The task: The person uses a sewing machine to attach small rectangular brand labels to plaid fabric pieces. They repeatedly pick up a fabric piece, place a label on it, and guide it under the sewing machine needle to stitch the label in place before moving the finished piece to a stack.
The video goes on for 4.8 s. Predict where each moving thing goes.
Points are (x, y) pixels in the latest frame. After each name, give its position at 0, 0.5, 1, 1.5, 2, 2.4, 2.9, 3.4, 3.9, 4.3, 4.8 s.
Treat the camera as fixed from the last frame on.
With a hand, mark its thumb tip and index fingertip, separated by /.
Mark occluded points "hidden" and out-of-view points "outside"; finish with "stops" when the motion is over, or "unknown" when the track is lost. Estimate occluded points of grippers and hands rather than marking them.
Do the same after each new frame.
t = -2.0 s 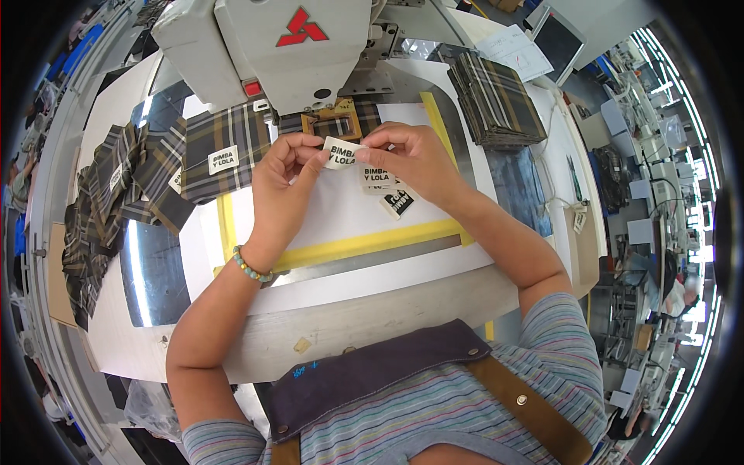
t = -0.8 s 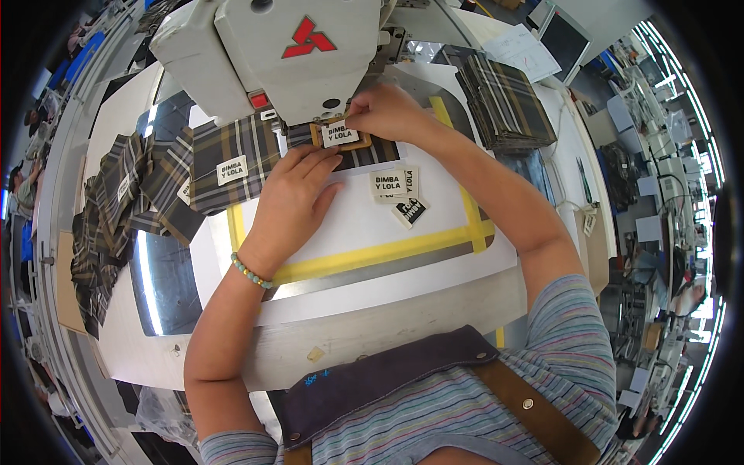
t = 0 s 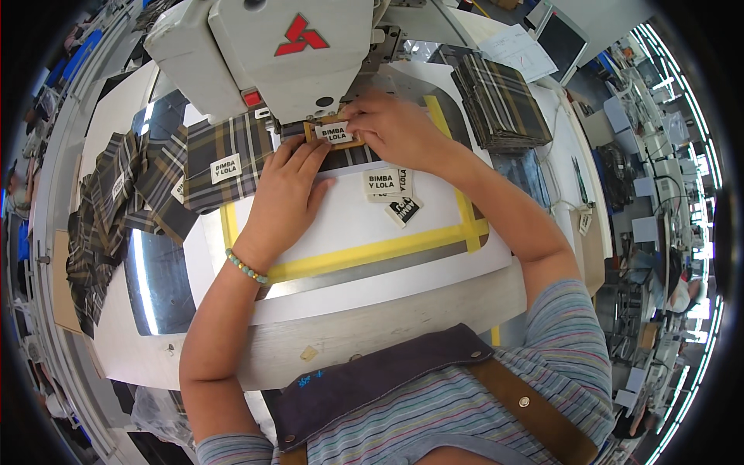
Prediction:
cream brand label: (334, 134) (326, 132) (325, 133) (328, 133) (329, 136) (327, 133) (335, 122) (335, 122) (318, 137) stops
left hand: (326, 181)/(328, 142) (325, 178)/(326, 146) (314, 170)/(312, 150) (292, 179)/(293, 150) (294, 182)/(295, 151) (294, 179)/(292, 147) (259, 182)/(263, 153) (300, 180)/(311, 151) (300, 171)/(312, 141) stops
right hand: (361, 135)/(352, 129) (353, 148)/(333, 142) (349, 152)/(325, 143) (352, 147)/(328, 144) (351, 147)/(327, 143) (350, 140)/(325, 139) (388, 112)/(370, 104) (401, 111)/(383, 102) (402, 113)/(386, 106) stops

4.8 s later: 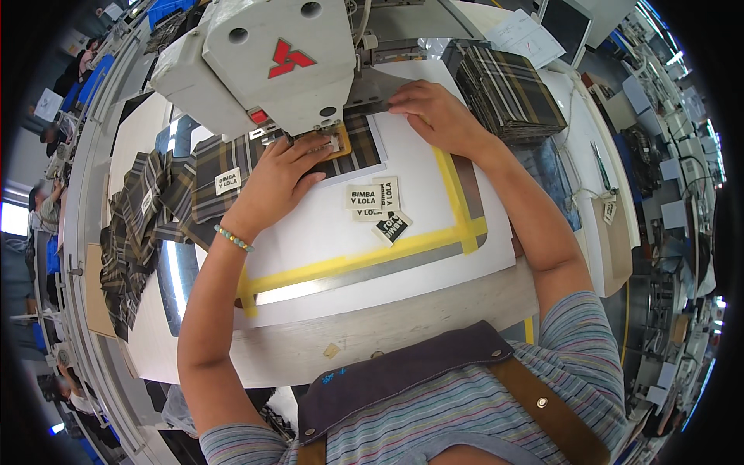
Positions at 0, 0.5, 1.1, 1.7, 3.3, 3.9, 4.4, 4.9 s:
cream brand label: (327, 145) (326, 134) (242, 182) stops
plaid fabric piece: (334, 151) (334, 151) (334, 151) (346, 145) (240, 176) stops
small pile of brand labels: (377, 207) (377, 207) (377, 207) (377, 207) (377, 207) (368, 211) (372, 205) (390, 199)
left hand: (317, 175)/(328, 148) (308, 166)/(314, 140) (286, 173)/(282, 149) (307, 165)/(302, 160) (198, 224)/(205, 198) (372, 208)/(370, 198) (349, 182)/(353, 173) (346, 186)/(350, 181)
right hand: (410, 116)/(397, 111) (409, 117)/(396, 110) (381, 156)/(374, 139) (386, 161)/(398, 149) (402, 176)/(396, 171) (404, 201)/(401, 194) (400, 198)/(397, 191) (405, 198)/(404, 193)

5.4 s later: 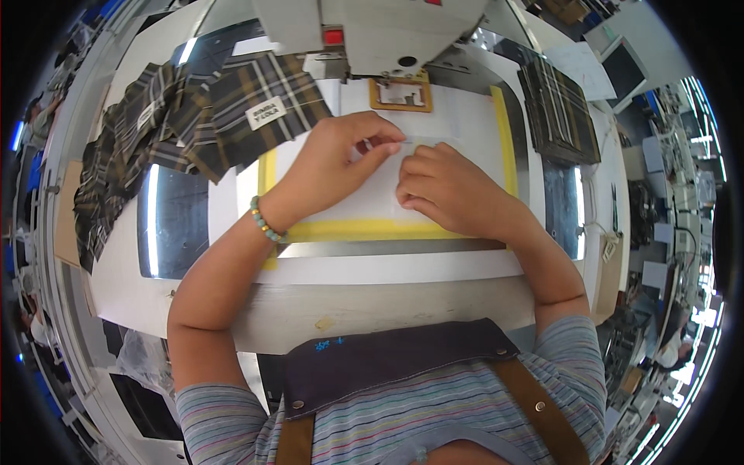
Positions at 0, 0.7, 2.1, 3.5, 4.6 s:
left hand: (393, 150)/(399, 142) (394, 153)/(403, 144) (397, 152)/(409, 136) (379, 154)/(397, 117) (384, 171)/(391, 123)
right hand: (411, 212)/(407, 200) (416, 212)/(413, 197) (420, 179)/(416, 147) (435, 121)/(438, 120) (412, 155)/(411, 118)

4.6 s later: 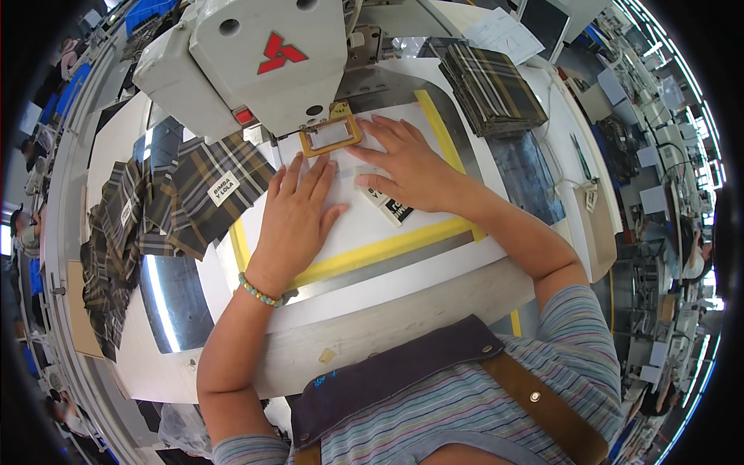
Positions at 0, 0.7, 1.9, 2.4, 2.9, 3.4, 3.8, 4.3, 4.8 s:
small pile of brand labels: (387, 202) (387, 202) (407, 206) (367, 230) stops
plaid fabric piece: (498, 86) (498, 86) (492, 82) (494, 83) (492, 83) (471, 87) (430, 109) (424, 128) (358, 131)
left hand: (340, 207)/(332, 163) (358, 201)/(334, 151) (408, 234)/(426, 195) (367, 276)/(383, 240) (364, 274)/(381, 243) (376, 255)/(394, 231) (371, 220)/(382, 199) (375, 168)/(384, 156) (318, 185)/(324, 170)
right hand: (360, 184)/(351, 150) (357, 185)/(350, 149) (501, 112)/(499, 107) (508, 106)/(508, 106) (515, 88)/(519, 98) (468, 64)/(466, 57) (402, 142)/(402, 138) (416, 175)/(415, 164) (403, 163)/(399, 157)

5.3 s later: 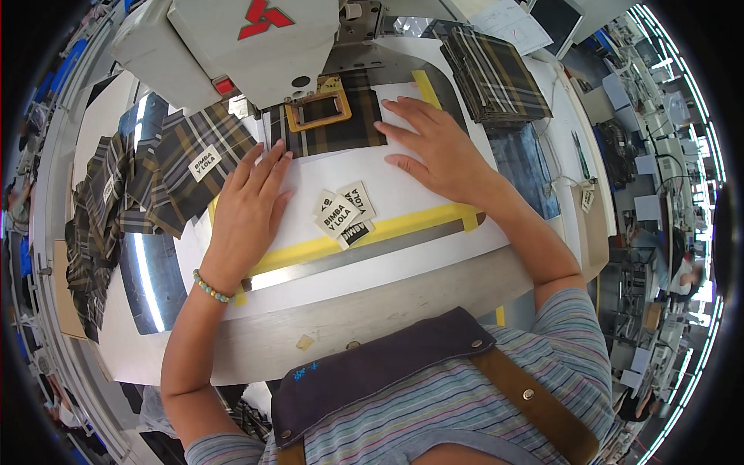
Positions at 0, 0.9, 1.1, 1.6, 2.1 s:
left hand: (282, 189)/(282, 154) (274, 198)/(273, 175) (279, 200)/(277, 182) (281, 200)/(281, 167) (279, 199)/(280, 166)
right hand: (388, 160)/(384, 129) (386, 164)/(375, 131) (388, 167)/(378, 135) (385, 173)/(382, 135) (380, 174)/(370, 128)

